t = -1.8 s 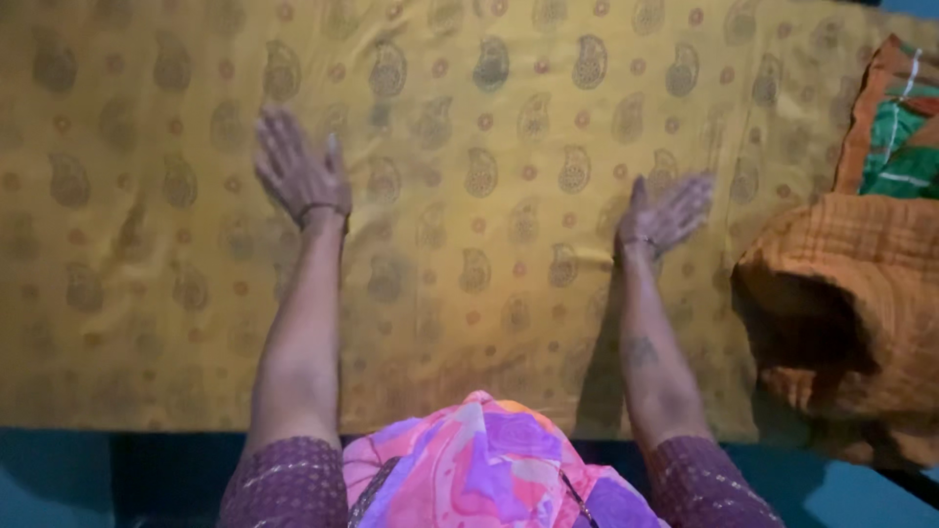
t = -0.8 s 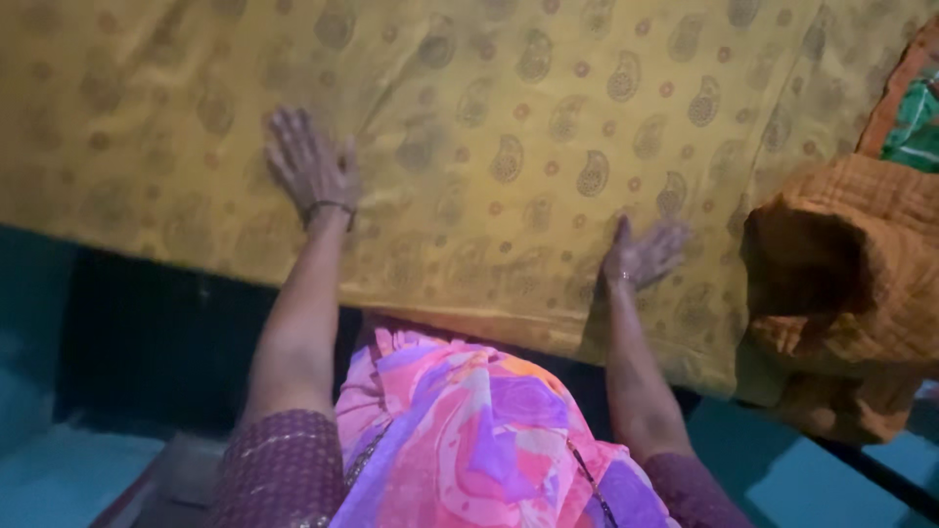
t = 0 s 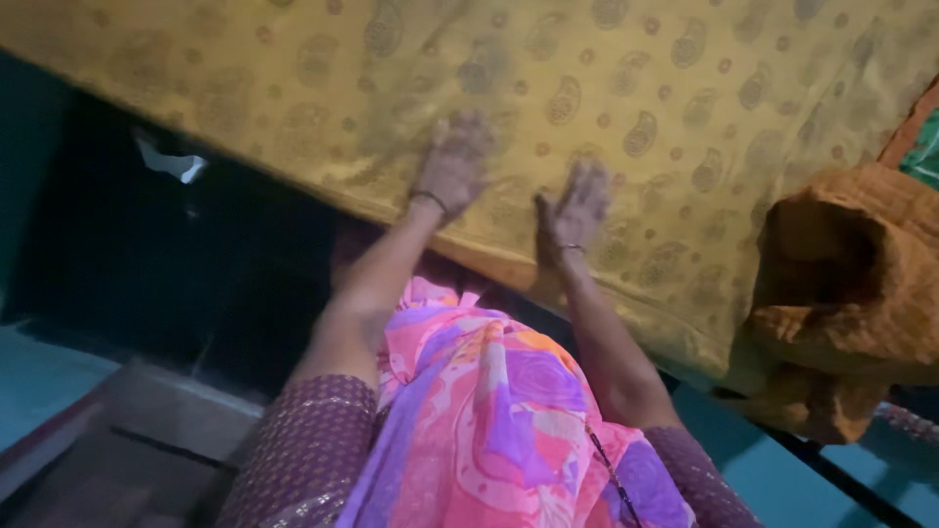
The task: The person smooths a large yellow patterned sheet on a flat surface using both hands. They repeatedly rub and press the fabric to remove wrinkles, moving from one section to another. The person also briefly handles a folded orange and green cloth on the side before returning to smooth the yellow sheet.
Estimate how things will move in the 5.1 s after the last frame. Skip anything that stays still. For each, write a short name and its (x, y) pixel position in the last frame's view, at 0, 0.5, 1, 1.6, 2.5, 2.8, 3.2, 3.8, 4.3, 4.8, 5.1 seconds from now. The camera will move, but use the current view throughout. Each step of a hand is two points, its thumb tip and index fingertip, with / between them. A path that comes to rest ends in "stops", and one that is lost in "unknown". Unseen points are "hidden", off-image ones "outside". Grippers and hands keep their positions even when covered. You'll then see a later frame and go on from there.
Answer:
yellow paisley-patterned sheet: (499, 95) (409, 62) (373, 17) outside outside outside outside outside outside outside outside
left hand: (492, 180)/(490, 130) (181, 74)/(111, 43) (215, 101)/(211, 60) (92, 25)/outside outside (70, 21)/outside outside outside outside outside outside
right hand: (542, 197)/(588, 168) (507, 200)/(558, 198) (233, 128)/(262, 67) (298, 71)/(335, 25) (350, 125)/(400, 153) (115, 20)/outside (251, 42)/(313, 45) (138, 0)/outside outside outside outside

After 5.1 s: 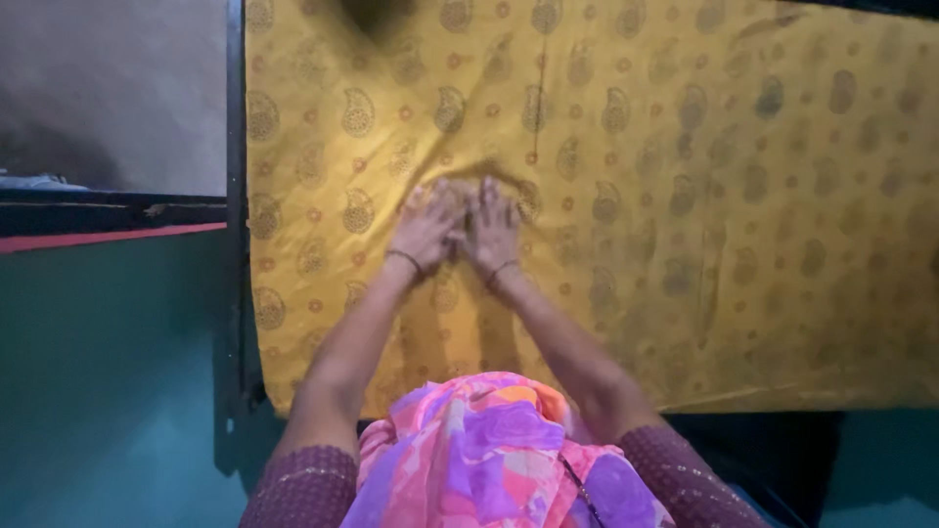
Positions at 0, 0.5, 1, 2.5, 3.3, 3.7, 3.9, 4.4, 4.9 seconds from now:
yellow paisley-patterned sheet: (594, 205) (583, 191) (585, 182) (573, 163) (575, 166) (565, 157) (562, 151) stops
left hand: (455, 228)/(446, 193) (294, 199)/(240, 182) (470, 168)/(481, 126) (338, 25)/outside (462, 106)/(460, 59) outside (260, 7)/(205, 3) (460, 52)/outside outside
right hand: (448, 234)/(473, 185) (640, 222)/(687, 229) (450, 170)/(473, 120) (582, 34)/(633, 8) (425, 112)/(446, 60) outside (634, 32)/(687, 27) (436, 75)/(460, 14) (596, 1)/outside

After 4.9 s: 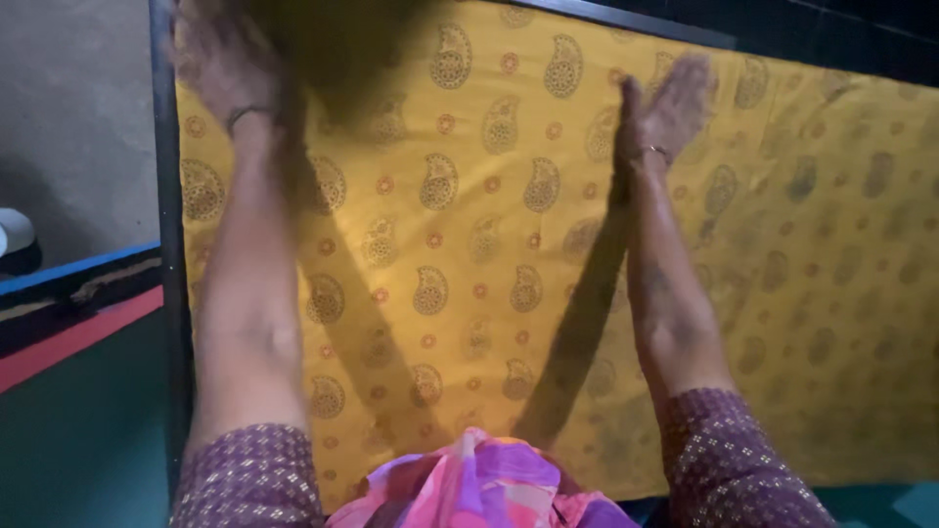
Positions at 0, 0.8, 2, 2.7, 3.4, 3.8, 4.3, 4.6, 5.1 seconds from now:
yellow paisley-patterned sheet: (572, 264) (575, 269) (575, 270) (576, 273) (582, 309) (582, 284) (574, 277) (578, 283) (573, 273)
left hand: (268, 24)/outside (464, 149)/(473, 89) (447, 130)/(442, 63) (250, 73)/(176, 23) (336, 222)/(270, 178) (454, 168)/(458, 110) (367, 38)/outside (224, 74)/(130, 57) (450, 117)/(459, 61)
right hand: (630, 78)/(693, 60) (435, 153)/(467, 92) (465, 145)/(527, 82) (661, 116)/(720, 124) (643, 255)/(696, 261) (426, 168)/(454, 108) (543, 67)/(605, 23) (660, 113)/(722, 124) (426, 119)/(460, 49)

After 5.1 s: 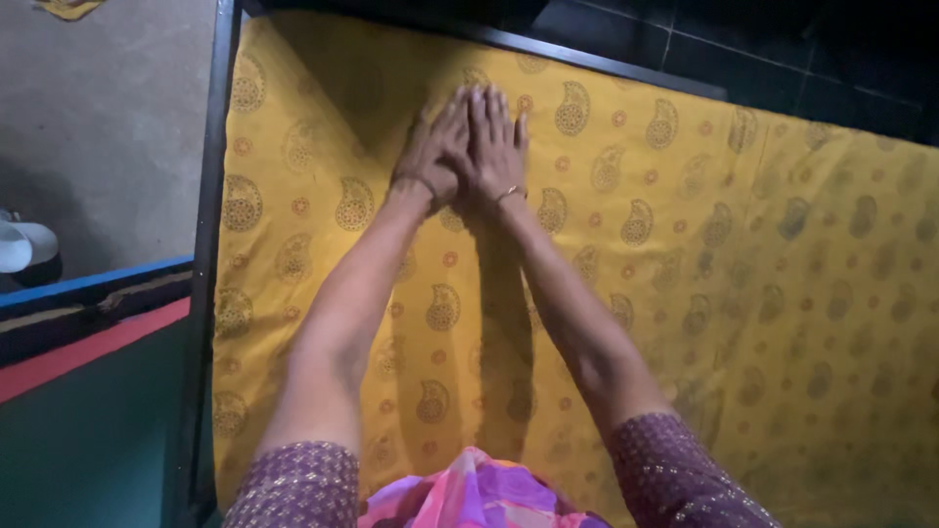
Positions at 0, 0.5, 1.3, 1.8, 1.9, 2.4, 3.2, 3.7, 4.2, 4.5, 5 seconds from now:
yellow paisley-patterned sheet: (580, 293) (578, 294) (574, 293) (584, 314) (584, 311) (585, 340) (569, 379) (562, 396) (557, 407) (552, 417) (549, 432)
left hand: (471, 147)/(480, 99) (295, 84)/(241, 56) (445, 108)/(428, 67) (283, 183)/(214, 159) (270, 211)/(194, 199) (457, 300)/(453, 245) (338, 390)/(287, 369) (373, 398)/(352, 358) (285, 473)/(233, 458) (429, 463)/(429, 417) (284, 482)/(235, 457)
right hand: (448, 149)/(481, 89) (647, 136)/(700, 136) (526, 114)/(574, 77) (661, 234)/(713, 245) (659, 259)/(711, 272) (432, 309)/(465, 255) (572, 411)/(613, 406) (484, 380)/(530, 344) (585, 460)/(638, 464) (416, 466)/(448, 426) (560, 460)/(613, 460)

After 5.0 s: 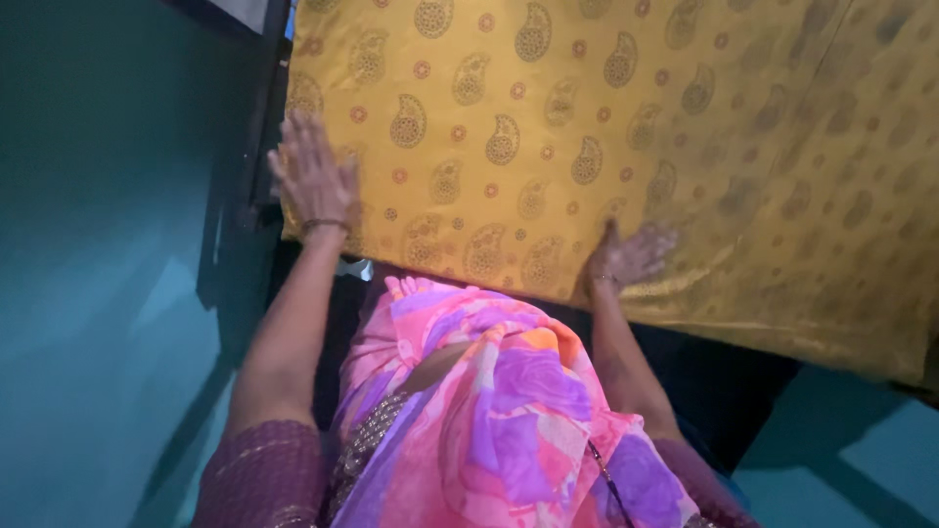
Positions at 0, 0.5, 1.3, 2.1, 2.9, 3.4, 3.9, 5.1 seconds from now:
yellow paisley-patterned sheet: (624, 147) (630, 179) (646, 208) (630, 192) (615, 179) (624, 177) stops
left hand: (357, 155)/(313, 114) (499, 210)/(499, 170) (413, 233)/(374, 201) (310, 199)/(247, 175) (329, 187)/(284, 145) (472, 242)/(478, 200) (321, 169)/(282, 132) (475, 229)/(482, 197)
right hand: (608, 218)/(661, 219) (506, 238)/(543, 194) (620, 281)/(675, 279) (654, 290)/(697, 311) (572, 251)/(627, 247) (484, 234)/(525, 207) (637, 269)/(684, 283) (472, 223)/(504, 186)

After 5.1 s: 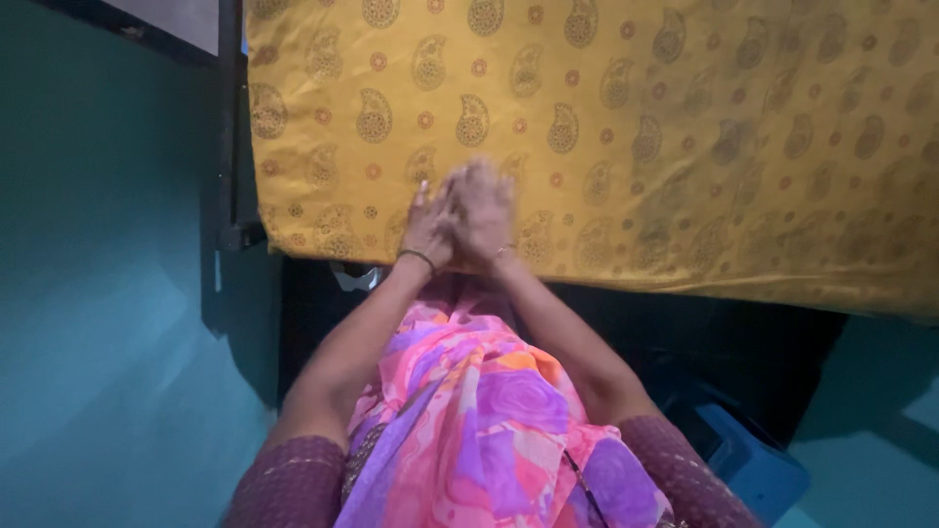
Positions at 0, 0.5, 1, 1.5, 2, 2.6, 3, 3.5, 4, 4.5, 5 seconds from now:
yellow paisley-patterned sheet: (602, 132) (605, 137) (627, 124) (642, 113) (646, 69) (630, 27) outside outside outside outside outside
left hand: (458, 213)/(461, 179) (313, 193)/(257, 173) (474, 191)/(478, 139) (325, 168)/(271, 148) (503, 142)/(504, 89) (309, 1)/outside (485, 33)/outside outside outside outside outside
right hand: (455, 208)/(481, 164) (648, 234)/(703, 243) (489, 177)/(521, 129) (647, 163)/(704, 148) (510, 120)/(545, 74) (665, 100)/(715, 113) (485, 25)/outside (676, 51)/(733, 51) outside outside outside

